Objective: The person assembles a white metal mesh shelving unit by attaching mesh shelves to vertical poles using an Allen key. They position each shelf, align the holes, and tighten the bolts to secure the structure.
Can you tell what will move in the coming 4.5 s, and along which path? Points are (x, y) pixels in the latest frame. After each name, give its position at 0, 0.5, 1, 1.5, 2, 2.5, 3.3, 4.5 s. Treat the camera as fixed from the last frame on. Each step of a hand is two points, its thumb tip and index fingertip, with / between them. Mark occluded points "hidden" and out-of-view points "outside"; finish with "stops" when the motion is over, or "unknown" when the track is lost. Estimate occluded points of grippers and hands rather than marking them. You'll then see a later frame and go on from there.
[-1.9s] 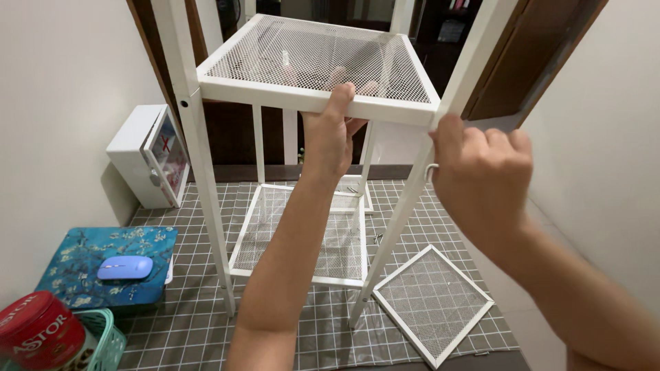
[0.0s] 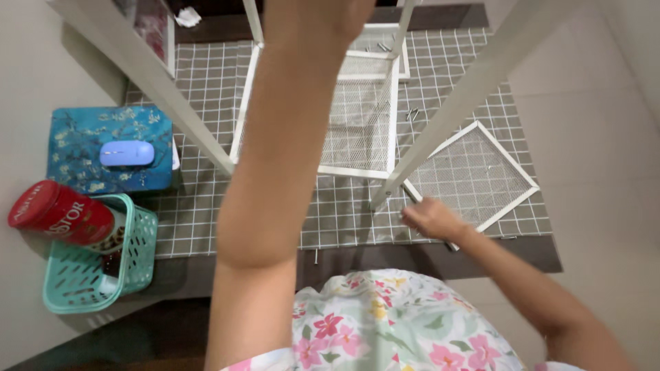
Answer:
metal Allen key: hidden hidden hidden (536, 180) (575, 42) (542, 37) outside hidden
right hand: (404, 220)/(410, 215) (338, 247)/(321, 238) (335, 249)/(326, 243) (504, 164)/(483, 164) outside outside outside outside

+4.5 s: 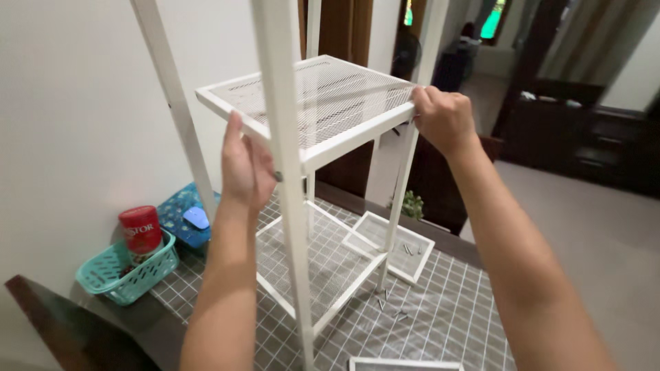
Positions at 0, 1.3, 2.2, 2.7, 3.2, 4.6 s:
white mesh shelf: (315, 98) (357, 111) (391, 96) (394, 72) (396, 74) (394, 59)
left hand: (238, 111)/(277, 109) (383, 104)/(382, 98) (391, 108)/(394, 99) (391, 93)/(401, 79) (414, 92)/(418, 78) (394, 69)/(394, 62)
right hand: (418, 100)/(419, 95) (418, 90)/(426, 94) (405, 121)/(398, 125) (384, 102)/(375, 103) (378, 69)/(380, 61) (369, 58)/(362, 42)

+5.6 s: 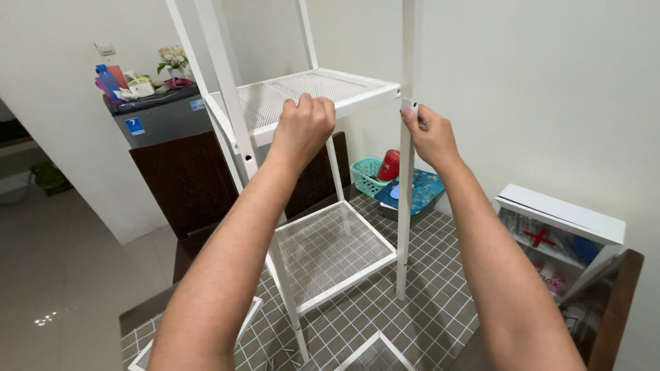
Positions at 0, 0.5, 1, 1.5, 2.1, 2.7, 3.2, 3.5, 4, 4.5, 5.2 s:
metal Allen key: (423, 125) (417, 124) (426, 129) (448, 131) (438, 120) (435, 124) (445, 114) (450, 116) (450, 118) (438, 125) (444, 117)
right hand: (404, 111)/(407, 121) (397, 115)/(406, 122) (409, 120)/(406, 112) (431, 124)/(424, 109) (426, 103)/(431, 97) (417, 104)/(418, 104) (418, 101)/(418, 106) (423, 104)/(422, 103) (421, 109)/(419, 105) (420, 106)/(429, 106) (414, 106)/(411, 108)

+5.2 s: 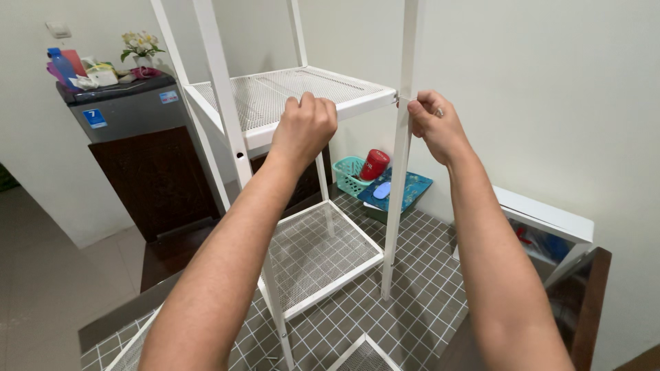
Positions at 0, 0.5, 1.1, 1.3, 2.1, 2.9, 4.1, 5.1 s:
metal Allen key: (439, 111) (430, 108) (406, 113) (408, 118) (409, 116) (408, 111) hidden (425, 105)
right hand: (410, 101)/(406, 103) (406, 100)/(412, 100) (405, 98)/(415, 109) (410, 105)/(415, 109) (410, 102)/(414, 109) (408, 100)/(413, 105) (411, 99)/(414, 109) (407, 104)/(413, 116)

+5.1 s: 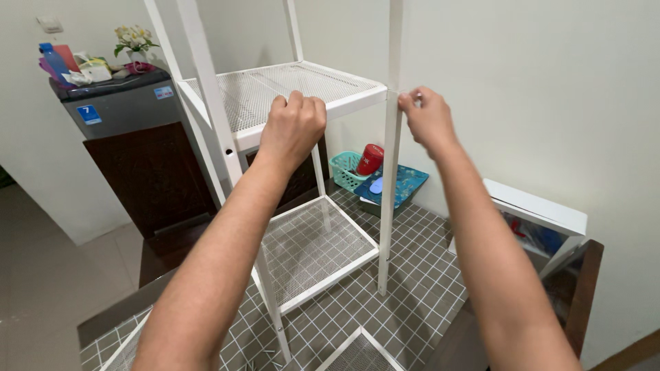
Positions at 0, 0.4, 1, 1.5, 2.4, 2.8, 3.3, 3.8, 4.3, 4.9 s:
metal Allen key: (419, 99) (415, 127) (409, 102) (408, 95) (404, 99) (404, 104) (406, 109) (404, 94) (420, 93) (415, 95)
right hand: (401, 98)/(407, 110) (417, 121)/(412, 127) (412, 98)/(410, 105) (413, 93)/(416, 99) (396, 114)/(410, 100) (402, 96)/(399, 91) (399, 124)/(402, 127) (415, 68)/(420, 81) (435, 65)/(435, 84) (425, 74)/(421, 90)

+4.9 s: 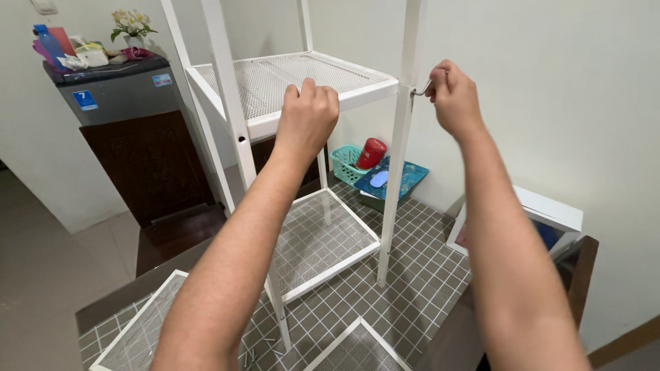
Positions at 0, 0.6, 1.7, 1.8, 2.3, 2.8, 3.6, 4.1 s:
white mesh shelf: (295, 79) (293, 82) hidden hidden hidden hidden (313, 90) (309, 92)
metal Allen key: (425, 89) (417, 88) (340, 340) (331, 359) (302, 349) (271, 337) (312, 141) (306, 143)
silver bolt: (412, 93) (411, 93) hidden hidden hidden hidden (373, 111) (373, 111)
silver bolt: hidden hidden hidden (254, 355) (281, 338) (261, 332) (279, 137) (281, 136)
left hand: (322, 105)/(320, 97) (322, 105)/(319, 100) (269, 357)/(263, 337) outside outside outside/(235, 350) (288, 109)/(303, 120) (286, 113)/(301, 119)
right hand: (436, 68)/(430, 84) (431, 67)/(420, 77) (329, 340)/(328, 339) (321, 365)/(321, 363) (293, 347)/(288, 336) (271, 337)/(271, 326) (297, 139)/(298, 140) (291, 139)/(295, 137)

